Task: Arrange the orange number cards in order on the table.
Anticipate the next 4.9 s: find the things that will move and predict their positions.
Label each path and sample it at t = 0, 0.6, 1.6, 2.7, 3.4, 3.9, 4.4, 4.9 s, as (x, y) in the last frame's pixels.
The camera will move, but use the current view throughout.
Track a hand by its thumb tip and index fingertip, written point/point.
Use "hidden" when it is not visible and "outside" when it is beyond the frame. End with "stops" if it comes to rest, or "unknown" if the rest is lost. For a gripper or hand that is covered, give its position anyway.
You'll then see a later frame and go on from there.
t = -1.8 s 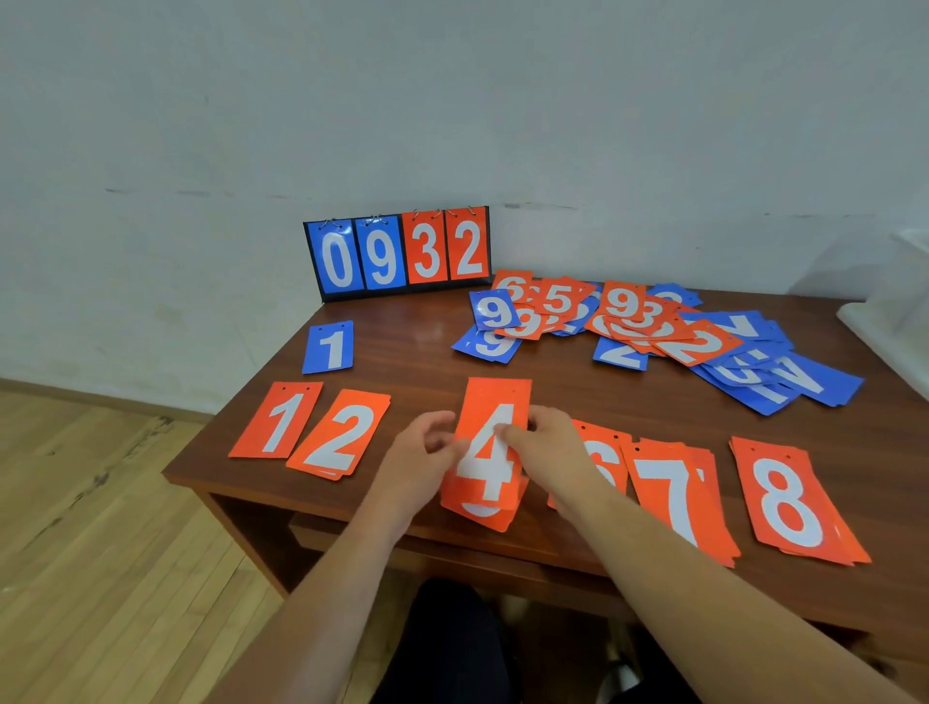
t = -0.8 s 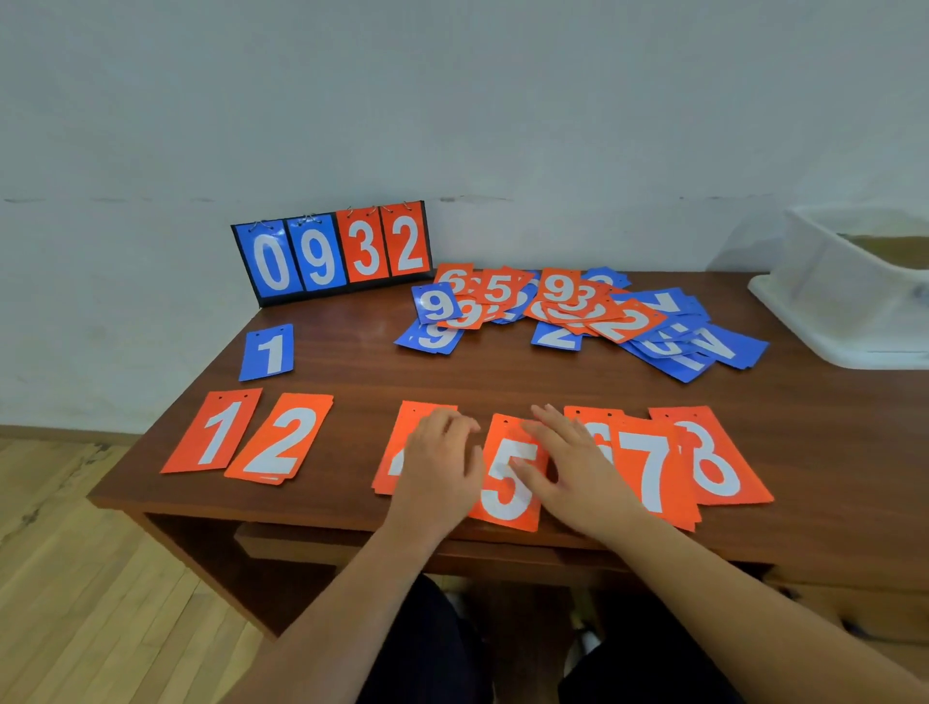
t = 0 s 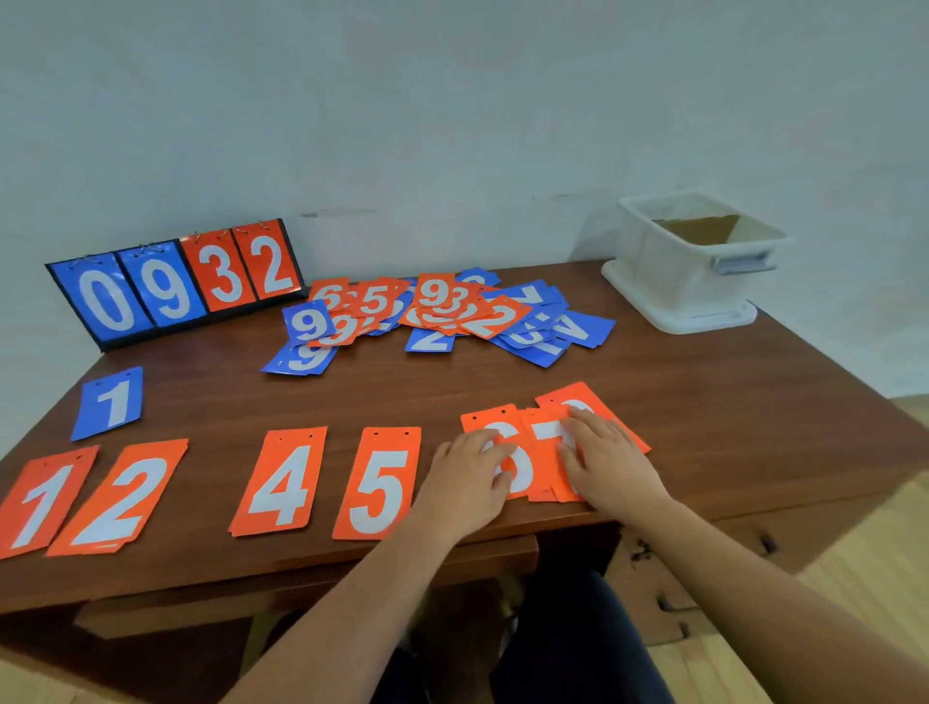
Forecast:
stack of orange number 7 cards: (552, 450) (605, 435) (593, 428) stops
stack of orange number 8 cards: (592, 417) (620, 397) (690, 423) stops
orange number 2 card: (491, 316) (491, 316) (491, 316) (436, 321) (421, 319) (378, 361) (281, 395) (314, 363)
blue number 6 card: hidden hidden hidden (494, 329) (449, 308) (416, 368) (337, 391) (447, 362)
left hand: (507, 466)/(516, 437) (595, 460)/(599, 427) (511, 368)/(511, 339) (436, 324)/(425, 320) (425, 325)/(411, 302) (400, 378)/(386, 360) (296, 406)/(277, 411) (292, 365)/(289, 373)
right hand: (562, 445)/(564, 419) (640, 413)/(629, 396) (555, 357)/(565, 350) (484, 326)/(494, 300) (470, 307)/(463, 299) (434, 356)/(435, 354) (314, 391)/(326, 383) (430, 352)/(448, 354)

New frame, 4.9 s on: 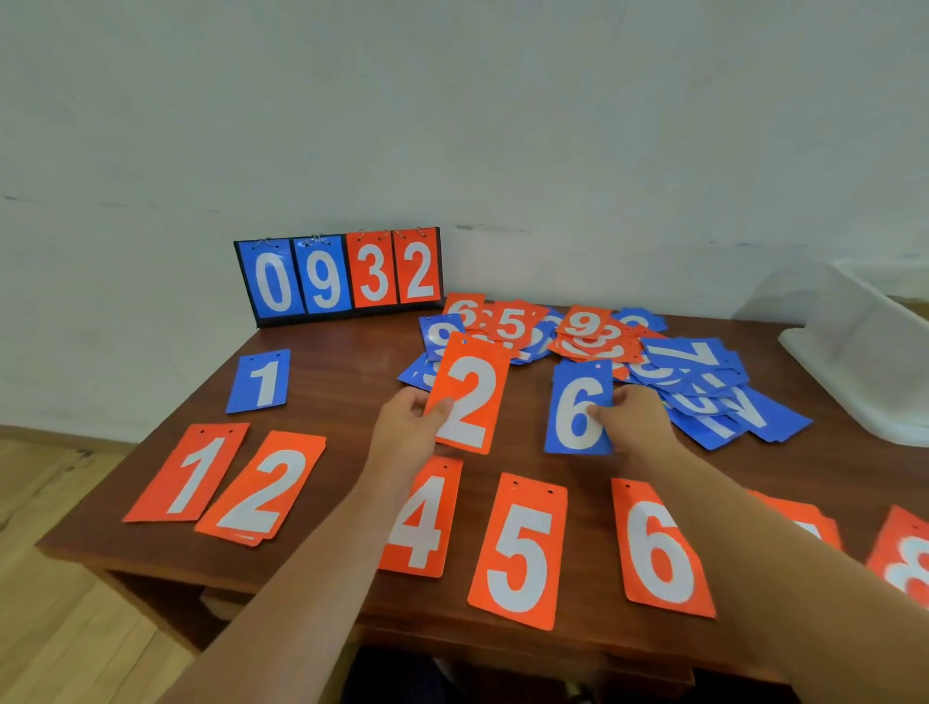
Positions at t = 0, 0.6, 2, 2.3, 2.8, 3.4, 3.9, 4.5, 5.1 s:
orange number 2 card: (469, 393) (549, 405) (287, 490) (278, 486) stops
blue number 6 card: (581, 408) (622, 441) (631, 436) stops
orange number 9 card: (478, 352) (478, 352) (478, 352) (478, 352) (472, 351) (435, 373) (437, 382) (465, 397) (581, 446)
orange number 3 card: hidden hidden hidden hidden hidden hidden (480, 335) (470, 367) (630, 433)
orange number 3 card: hidden hidden hidden hidden hidden hidden hidden (479, 362) (596, 446)
left hand: (449, 392)/(443, 399) (534, 403)/(522, 404) (266, 486)/(260, 465) (292, 420)/(295, 412) (440, 383)/(431, 360) (429, 368)/(411, 350) (428, 374)/(409, 361) (464, 367)/(460, 363) (589, 428)/(575, 422)
right hand: (586, 403)/(611, 413) (632, 425)/(658, 417) (315, 473)/(327, 468) (386, 400)/(397, 399) (474, 370)/(474, 347) (475, 384)/(463, 354) (492, 355)/(491, 350) (493, 414)/(489, 405) (646, 441)/(658, 440)

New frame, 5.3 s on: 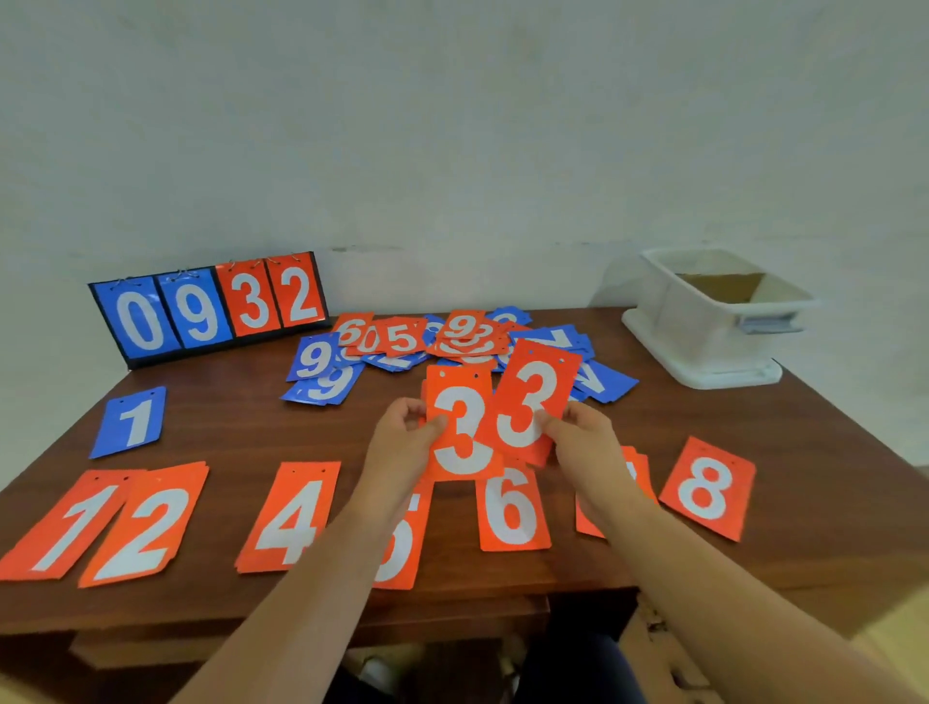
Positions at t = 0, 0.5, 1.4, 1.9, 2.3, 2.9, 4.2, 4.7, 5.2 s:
orange number 9 card: hidden hidden hidden hidden (162, 510) (137, 508) (776, 475) (801, 492) (805, 497)
orange number 3 card: (528, 402) (429, 433) (231, 519) (232, 530) (233, 539) hidden hidden hidden hidden
orange number 3 card: (460, 422) (359, 448) (173, 497) (241, 493) (289, 480) (255, 520) hidden hidden hidden
left hand: (447, 410)/(437, 403) (336, 434)/(332, 432) (114, 488)/(106, 490) (190, 479)/(187, 485) (136, 495)/(133, 487) (109, 511)/(100, 494) (722, 515)/(739, 486) (759, 533)/(734, 491) (700, 454)/(690, 442)
right hand: (538, 409)/(534, 411) (453, 436)/(447, 455) (265, 485)/(283, 477) (274, 468)/(293, 463) (281, 457)/(288, 470) (244, 487)/(279, 460) (806, 469)/(814, 465) (832, 484)/(842, 479) (764, 425)/(768, 419)

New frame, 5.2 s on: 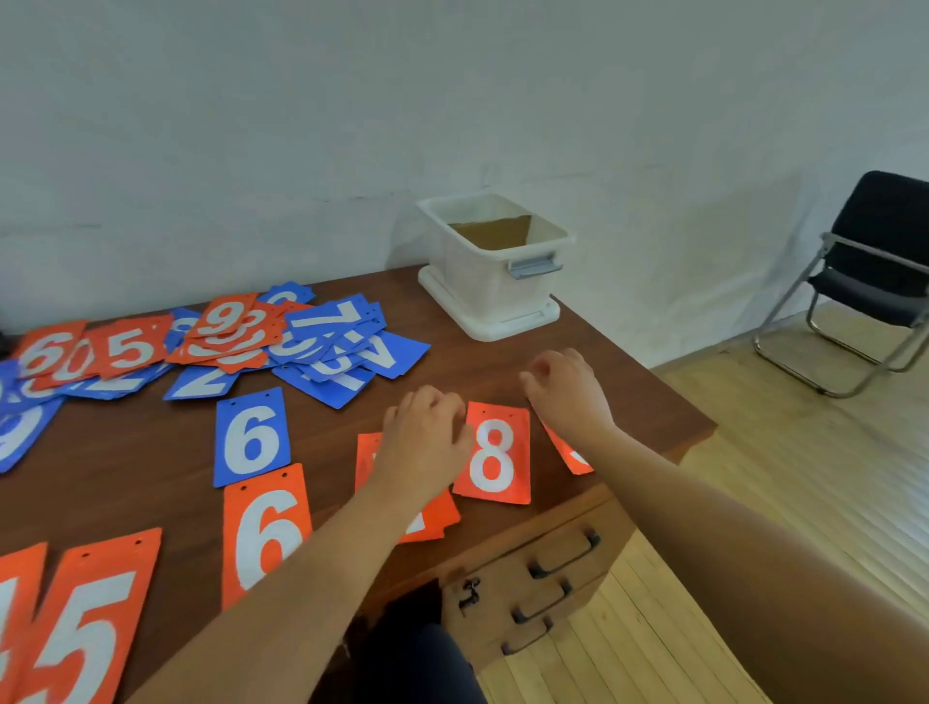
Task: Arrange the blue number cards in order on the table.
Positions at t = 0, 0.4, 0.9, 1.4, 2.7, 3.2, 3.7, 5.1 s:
blue number 1 card: hidden hidden (383, 343) (296, 368) (155, 419) (78, 498) outside outside
blue number 4 card: hidden hidden (349, 378) (280, 384) (140, 430) (56, 470) outside outside
left hand: (470, 418)/(464, 405) (356, 401)/(342, 371) (354, 380)/(344, 373) (264, 363)/(278, 369) (65, 440)/(101, 423) outside/(21, 492) outside outside
right hand: (529, 370)/(535, 362) (385, 372)/(398, 349) (433, 345)/(425, 338) (359, 343)/(334, 342) (231, 452)/(221, 451) (38, 526)/(89, 475) outside outside

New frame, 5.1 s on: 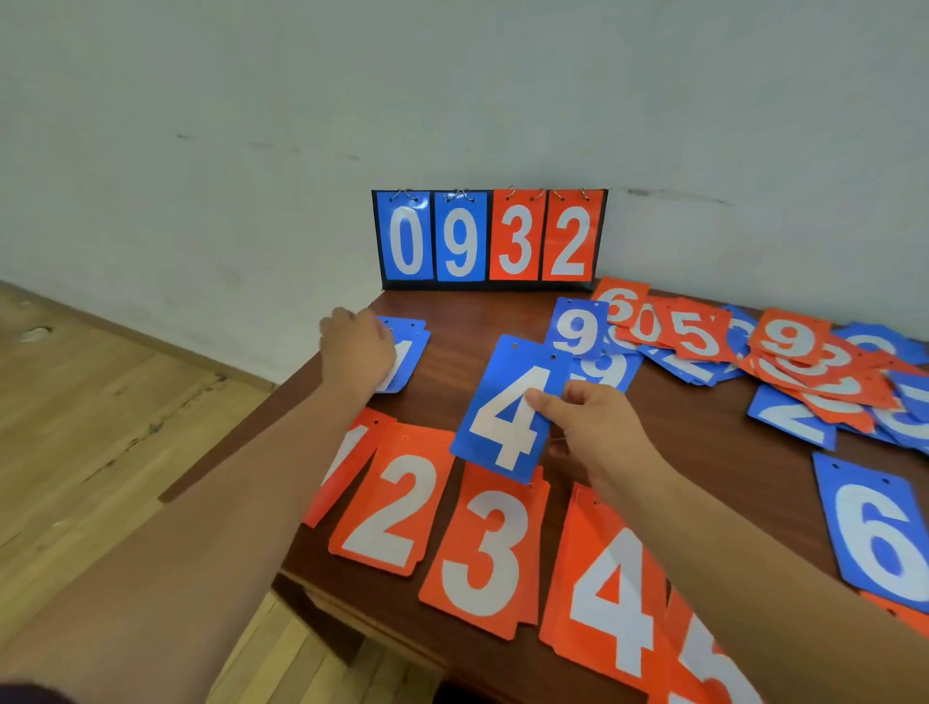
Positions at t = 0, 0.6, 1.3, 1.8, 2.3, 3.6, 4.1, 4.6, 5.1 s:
blue number 4 card: (512, 406) (634, 425) (645, 452) stops
orange number 5 card: (694, 331) (694, 331) (694, 331) (693, 331) (689, 363) (706, 369) (750, 415) outside outside
orange number 8 card: hidden hidden hidden hidden hidden (778, 372) (815, 434) outside outside
left hand: (377, 326)/(372, 332) (599, 381)/(591, 380) (577, 400)/(579, 379) (639, 366)/(640, 341) (653, 360)/(643, 352) (718, 371)/(698, 357) (809, 431)/(804, 426) outside outside
right hand: (527, 390)/(550, 408) (673, 415)/(668, 428) (678, 444)/(697, 442) (688, 367)/(706, 323) (688, 384)/(699, 372) (845, 369)/(837, 367) (920, 529)/(888, 509) outside outside

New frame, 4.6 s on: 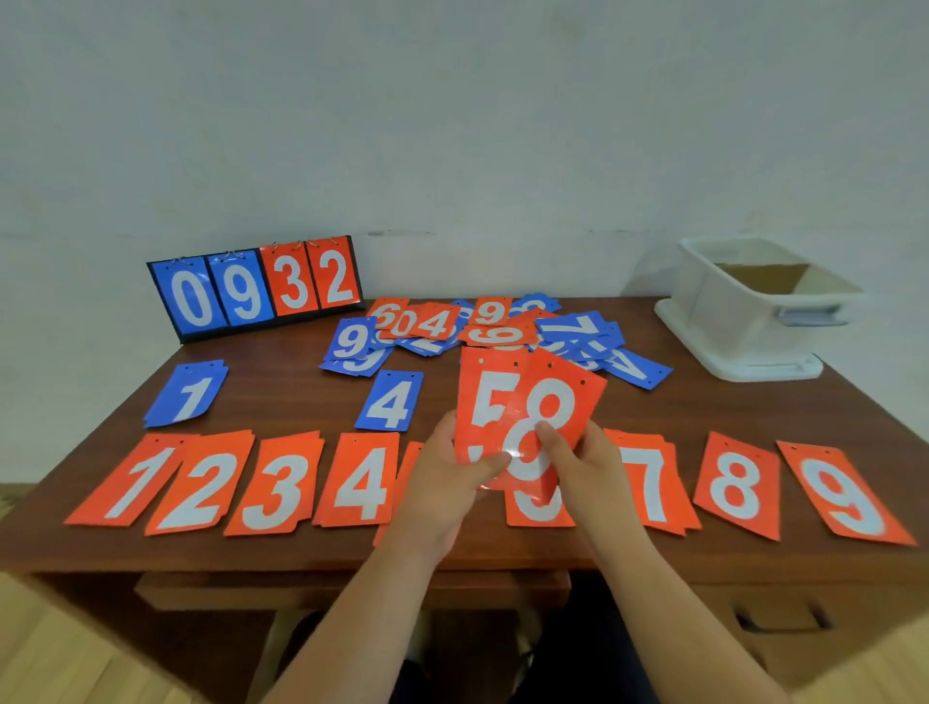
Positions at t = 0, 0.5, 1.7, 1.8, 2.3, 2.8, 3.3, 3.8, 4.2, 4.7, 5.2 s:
orange number 5 card: (491, 406) (587, 434) (474, 463) (464, 464) (443, 498) (441, 513) stops
orange number 8 card: (544, 418) (720, 437) (747, 483) stops
orange number 9 card: (498, 335) (498, 335) (498, 335) (498, 335) (498, 335) (498, 335) (494, 331) (494, 330) (487, 359) (515, 414) (522, 439)
orange number 6 card: hidden hidden hidden hidden hidden hidden hidden (492, 334) (479, 343) (463, 382) (492, 421)
left hand: (516, 449)/(493, 411) (595, 438)/(566, 419) (424, 466)/(429, 451) (412, 506)/(412, 491) (425, 547)/(424, 514) (431, 397)/(432, 385) (481, 368)/(480, 347) (462, 313)/(468, 341) (466, 351)/(471, 347) (465, 400)/(453, 394) (498, 428)/(485, 411)
right hand: (545, 420)/(543, 415) (741, 430)/(757, 424) (492, 452)/(503, 447) (482, 454)/(493, 453) (461, 480)/(477, 466) (482, 389)/(499, 379) (508, 357)/(515, 331) (524, 327)/(522, 330) (530, 365)/(514, 345) (531, 401)/(527, 405) (535, 423)/(536, 424)

